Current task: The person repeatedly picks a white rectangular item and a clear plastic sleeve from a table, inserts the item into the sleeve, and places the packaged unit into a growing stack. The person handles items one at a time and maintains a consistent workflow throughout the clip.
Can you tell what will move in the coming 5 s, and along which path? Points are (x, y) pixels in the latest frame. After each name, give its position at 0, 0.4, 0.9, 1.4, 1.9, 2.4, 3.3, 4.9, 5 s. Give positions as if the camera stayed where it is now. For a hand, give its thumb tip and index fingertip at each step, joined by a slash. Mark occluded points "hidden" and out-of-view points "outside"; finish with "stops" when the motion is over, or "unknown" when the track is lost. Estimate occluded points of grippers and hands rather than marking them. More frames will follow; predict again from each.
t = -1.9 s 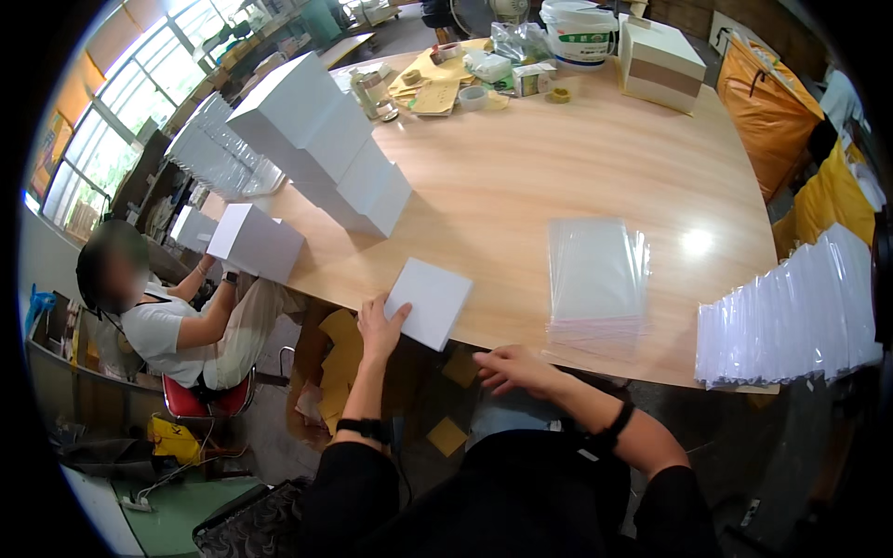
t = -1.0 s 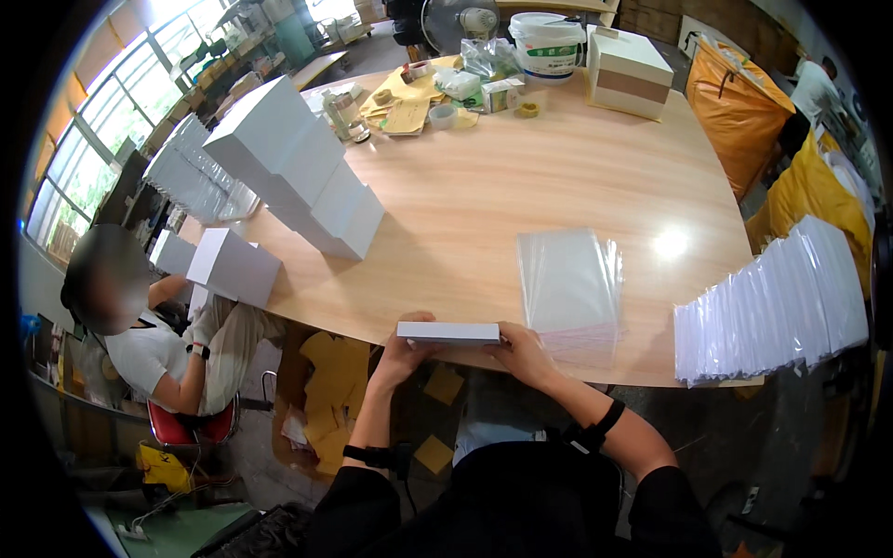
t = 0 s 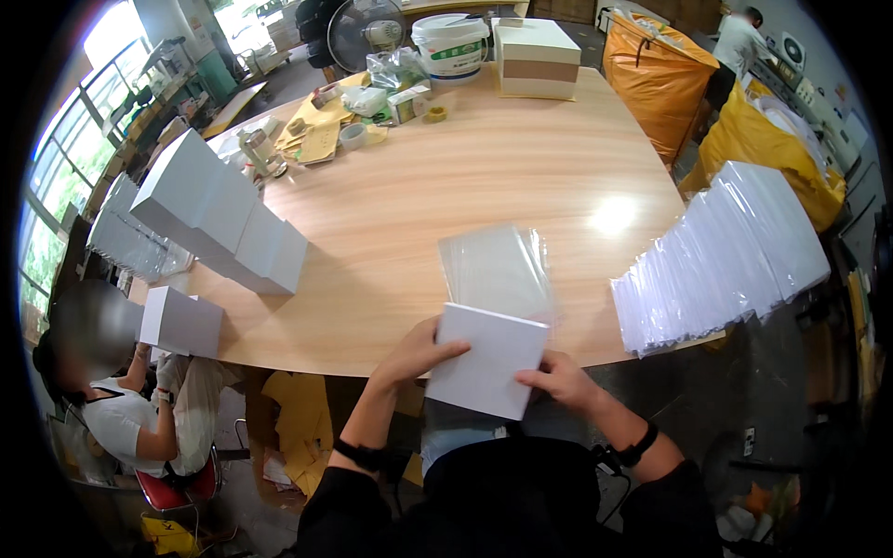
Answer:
white paper stack: (487, 361) (583, 382) (557, 392) (564, 391) (565, 395) (539, 397) (542, 365) (534, 363) (533, 369)
clear plastic sleeve: (488, 271) (501, 280) (503, 277) (499, 276) (500, 282) (505, 276) (503, 278) (505, 281) (506, 289)
left hand: (463, 341)/(463, 324) (494, 348)/(498, 333) (494, 346)/(497, 331) (497, 345)/(495, 333) (490, 335)/(488, 329) (502, 333)/(493, 324) (500, 336)/(499, 320) (475, 329)/(473, 325) (468, 328)/(466, 316)
right hand: (520, 375)/(515, 365) (612, 395)/(601, 388) (588, 397)/(576, 393) (595, 397)/(582, 393) (596, 399)/(584, 393) (575, 397)/(560, 392) (570, 381)/(560, 380) (561, 380)/(549, 379) (564, 381)/(552, 376)

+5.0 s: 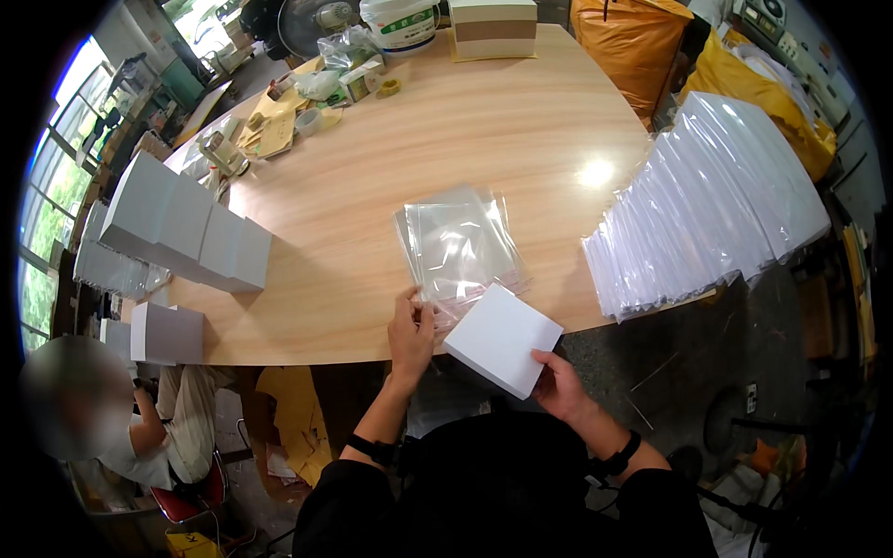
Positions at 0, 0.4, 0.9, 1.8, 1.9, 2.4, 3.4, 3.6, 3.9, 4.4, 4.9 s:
white paper stack: (504, 340) (496, 370) (500, 336) (497, 323) (489, 327) (478, 321) (468, 328) stops
clear plastic sleeve: (459, 259) (466, 262) (462, 258) (454, 259) (454, 264) (464, 285) (466, 308) (467, 311) (468, 315) stops
left hand: (428, 305)/(426, 292) (436, 299)/(437, 291) (439, 314)/(440, 301) (448, 312)/(459, 301) (450, 309)/(459, 299) (459, 336)/(469, 328) (436, 362)/(450, 362) (443, 368)/(454, 371) (444, 371)/(454, 371) (430, 366)/(441, 386) (439, 374)/(433, 384)
right hand: (538, 351)/(525, 347) (533, 367)/(511, 369) (528, 355)/(515, 352) (520, 350)/(511, 344) (512, 355)/(501, 353) (494, 349)/(482, 358) (510, 364)/(517, 377) (510, 365)/(520, 379) (513, 366)/(518, 379) (510, 360)/(512, 370) (506, 369)/(519, 361)

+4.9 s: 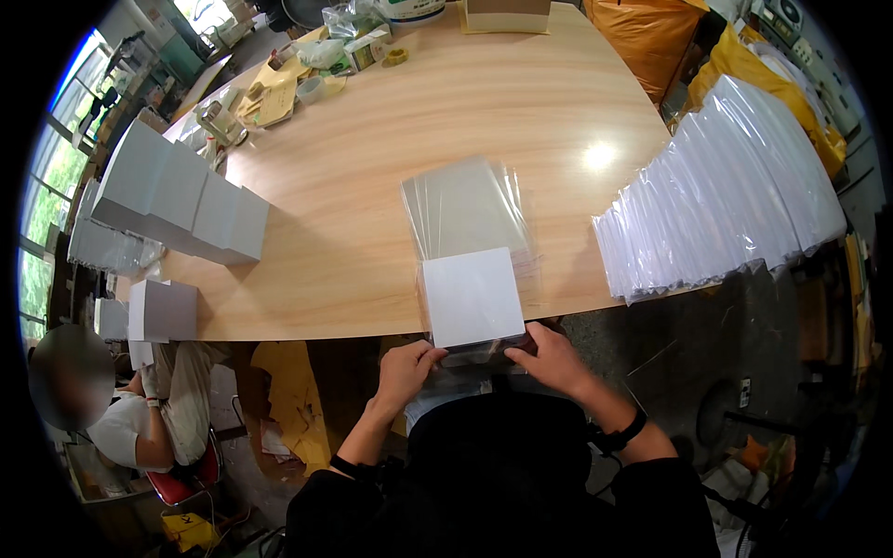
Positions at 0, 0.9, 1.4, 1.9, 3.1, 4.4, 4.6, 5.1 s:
white paper stack: (473, 297) (473, 294) (470, 290) (472, 290) (473, 289) (472, 317) stops
left hand: (440, 352)/(434, 362) (440, 345)/(430, 338) (427, 333)/(437, 352) (504, 365)/(503, 361) (367, 376)/(364, 376) (422, 344)/(432, 353) (424, 339)/(443, 346) (423, 324)/(452, 340)
right hand: (510, 348)/(523, 340) (514, 343)/(527, 335) (513, 333)/(503, 346) (525, 356)/(509, 366) (522, 317)/(511, 329) (526, 326)/(520, 342) (526, 324)/(512, 340) (526, 317)/(506, 344)

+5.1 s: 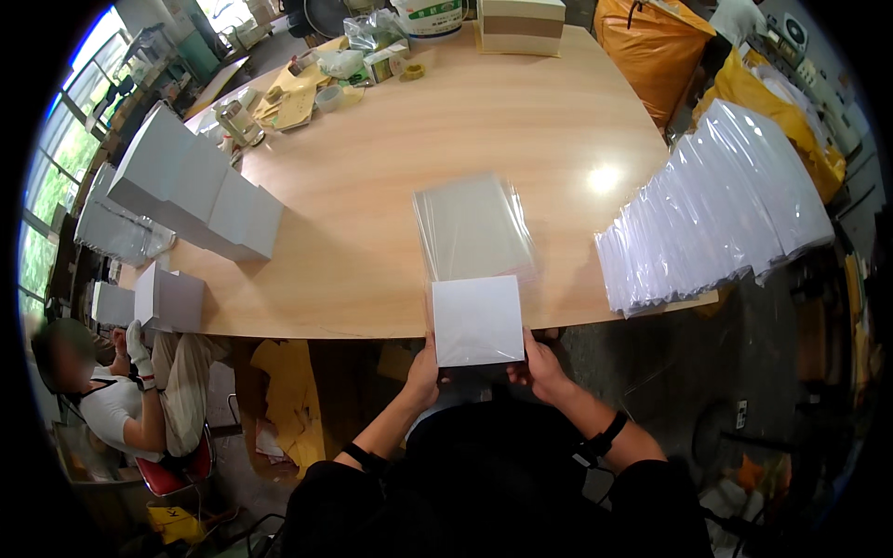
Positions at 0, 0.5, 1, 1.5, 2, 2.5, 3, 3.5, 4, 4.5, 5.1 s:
white paper stack: (477, 321) (494, 292) (798, 166) (777, 177) (787, 170) stops
clear plastic sleeve: (477, 318) (493, 287) (793, 161) (773, 174) (785, 168) stops
tall stack of white paper: (195, 187) (195, 187) (195, 187) (195, 187) (195, 187) (195, 187) (195, 187) (195, 187) (201, 188) (205, 209) (224, 249)
left hand: (428, 331)/(455, 348) (436, 334)/(443, 340) (774, 188)/(718, 214) (701, 65)/(717, 99) (513, 237)/(510, 206) (442, 244)/(431, 220) (425, 248)/(422, 222) (261, 272)/(237, 271) (263, 273)/(249, 256) (269, 296)/(259, 278) (335, 337)/(313, 322)
right hand: (528, 328)/(507, 354) (550, 341)/(554, 348) (840, 212)/(827, 207) (832, 223)/(808, 199) (744, 338)/(730, 345) (521, 278)/(525, 247) (520, 268)/(523, 248) (379, 236)/(380, 221) (287, 218)/(284, 198) (306, 242)/(298, 216) (342, 247)/(343, 264)

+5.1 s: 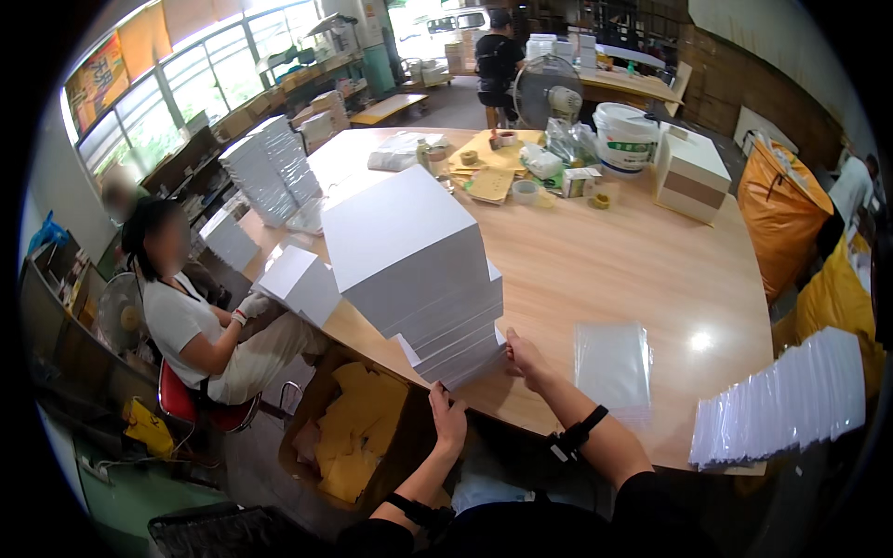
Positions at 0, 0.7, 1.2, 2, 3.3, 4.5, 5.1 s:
white paper stack: hidden hidden (427, 213) (421, 219) (592, 352) (624, 455) (694, 429)
left hand: (464, 401)/(448, 378) (484, 397)/(464, 372) (385, 261)/(351, 235) (397, 283)/(395, 226) (464, 350)/(528, 339) (548, 453)/(556, 444) (405, 429)/(400, 433)
right hand: (510, 332)/(499, 344) (500, 301)/(490, 313) (582, 399)/(580, 404) (579, 410)/(577, 409) (640, 367)/(621, 318) (651, 474)/(650, 448) (683, 459)/(699, 452)

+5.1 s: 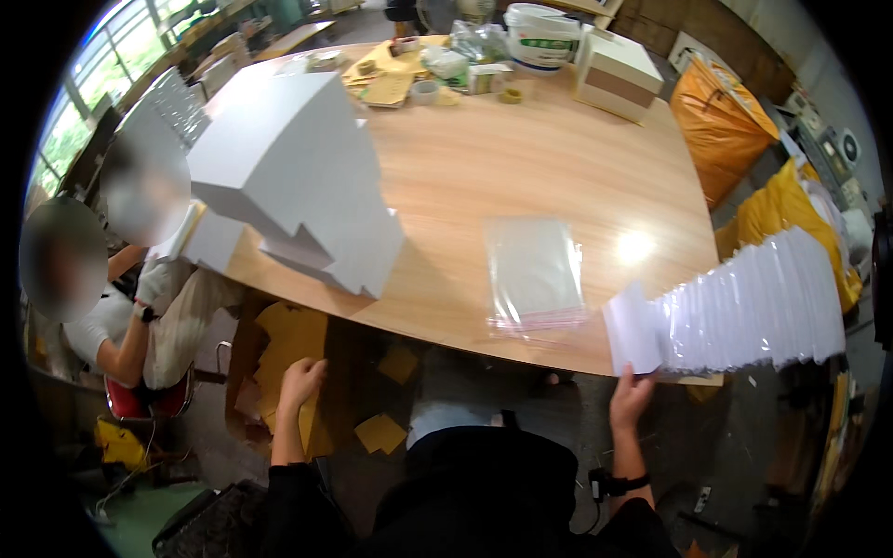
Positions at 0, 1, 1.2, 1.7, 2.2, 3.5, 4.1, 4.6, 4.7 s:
white paper stack: (635, 331) (541, 377) (546, 380) (549, 382) (550, 383) (549, 355) (544, 360) (531, 364) (527, 365)
left hand: (321, 369)/(319, 374) (512, 323)/(512, 316) (512, 329)/(512, 319) (514, 323)/(514, 317) (511, 316)/(510, 312) (516, 311)/(516, 301) (514, 303)/(516, 297) (503, 296)/(504, 285) (503, 298)/(505, 289)
right hand: (628, 364)/(645, 356) (564, 391)/(555, 381) (569, 394)/(558, 385) (574, 393)/(558, 385) (574, 395)/(561, 385) (574, 366)/(558, 359) (571, 369)/(555, 360) (560, 374)/(543, 363) (558, 372)/(540, 362)

